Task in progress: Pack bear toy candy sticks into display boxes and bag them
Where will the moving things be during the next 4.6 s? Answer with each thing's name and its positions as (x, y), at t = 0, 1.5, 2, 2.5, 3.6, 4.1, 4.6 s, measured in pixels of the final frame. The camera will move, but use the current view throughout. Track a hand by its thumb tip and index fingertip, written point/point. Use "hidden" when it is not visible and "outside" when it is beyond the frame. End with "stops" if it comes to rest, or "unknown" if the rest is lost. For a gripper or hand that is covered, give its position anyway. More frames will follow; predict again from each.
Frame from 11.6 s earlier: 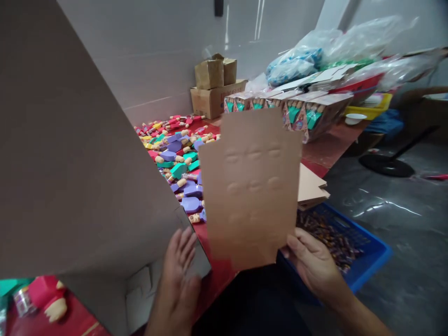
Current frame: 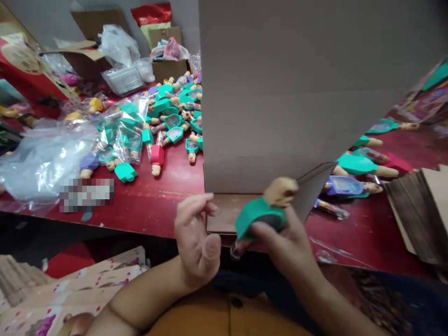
cardboard display box with tall lid: (287, 121) (287, 121) (287, 121) (275, 122) (273, 115) stops
green bear candy stick: (262, 217) (215, 178) stops
green bear candy stick: hidden (144, 140) (260, 234) (245, 219) (221, 195) stops
green bear candy stick: (192, 147) (192, 147) (192, 147) (192, 147) (192, 147) (137, 162) (279, 234)
left hand: (213, 238)/(208, 203) (150, 143)/(146, 143) (215, 248)/(224, 249) (228, 236)/(232, 226) (194, 170)/(190, 161) (121, 145)/(123, 138) (200, 213)/(196, 204)
right hand: (250, 216)/(253, 205) (251, 254)/(243, 248) (269, 255)/(262, 215) unknown

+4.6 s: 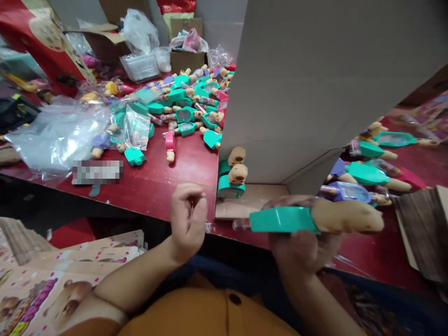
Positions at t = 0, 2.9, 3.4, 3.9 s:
cardboard display box with tall lid: (298, 107) hidden (220, 71) (211, 78)
green bear candy stick: (290, 220) (178, 203) stops
yellow bear candy stick: hidden (261, 105) (262, 126) (263, 165)
right hand: (283, 232)/(290, 211) (256, 112)/(258, 108) unknown

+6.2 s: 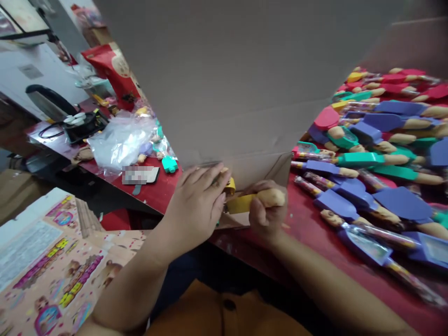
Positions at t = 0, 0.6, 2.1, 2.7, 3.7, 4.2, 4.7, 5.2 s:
yellow bear candy stick: (245, 203) (199, 188) stops
yellow bear candy stick: hidden hidden (311, 239) (234, 210) (196, 205) stops
green bear candy stick: hidden hidden hidden hidden (305, 146) (382, 146) (295, 165) (222, 181)
left hand: (223, 194)/(232, 174) (211, 192)/(237, 170) unknown
right hand: (248, 195)/(253, 191) (301, 134)/(297, 134) (329, 207)/(317, 206) (222, 204)/(231, 207) (316, 144)/(321, 144) (379, 128)/(381, 127) unknown

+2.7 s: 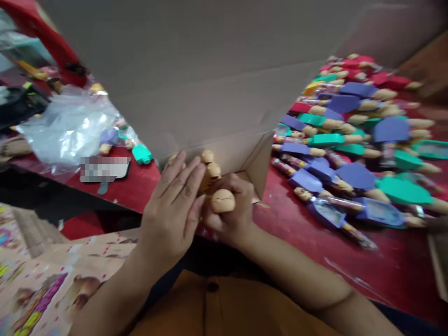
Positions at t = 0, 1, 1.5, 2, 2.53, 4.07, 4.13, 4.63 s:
yellow bear candy stick: (221, 203) (177, 203) stops
green bear candy stick: hidden (282, 129) (357, 124) (282, 147) (205, 171) (199, 166) stops
green bear candy stick: hidden hidden hidden hidden hidden (299, 228) (291, 215) (213, 181)
left hand: (199, 199)/(214, 165) (183, 186)/(189, 167) (274, 251)/(282, 219) (210, 215)/(213, 182) (180, 185)/(183, 161) (267, 252)/(273, 232) (260, 246)/(258, 224) (179, 188)/(177, 156)
right hand: (207, 199)/(218, 201) (292, 126)/(296, 127) (358, 105)/(357, 105) unknown

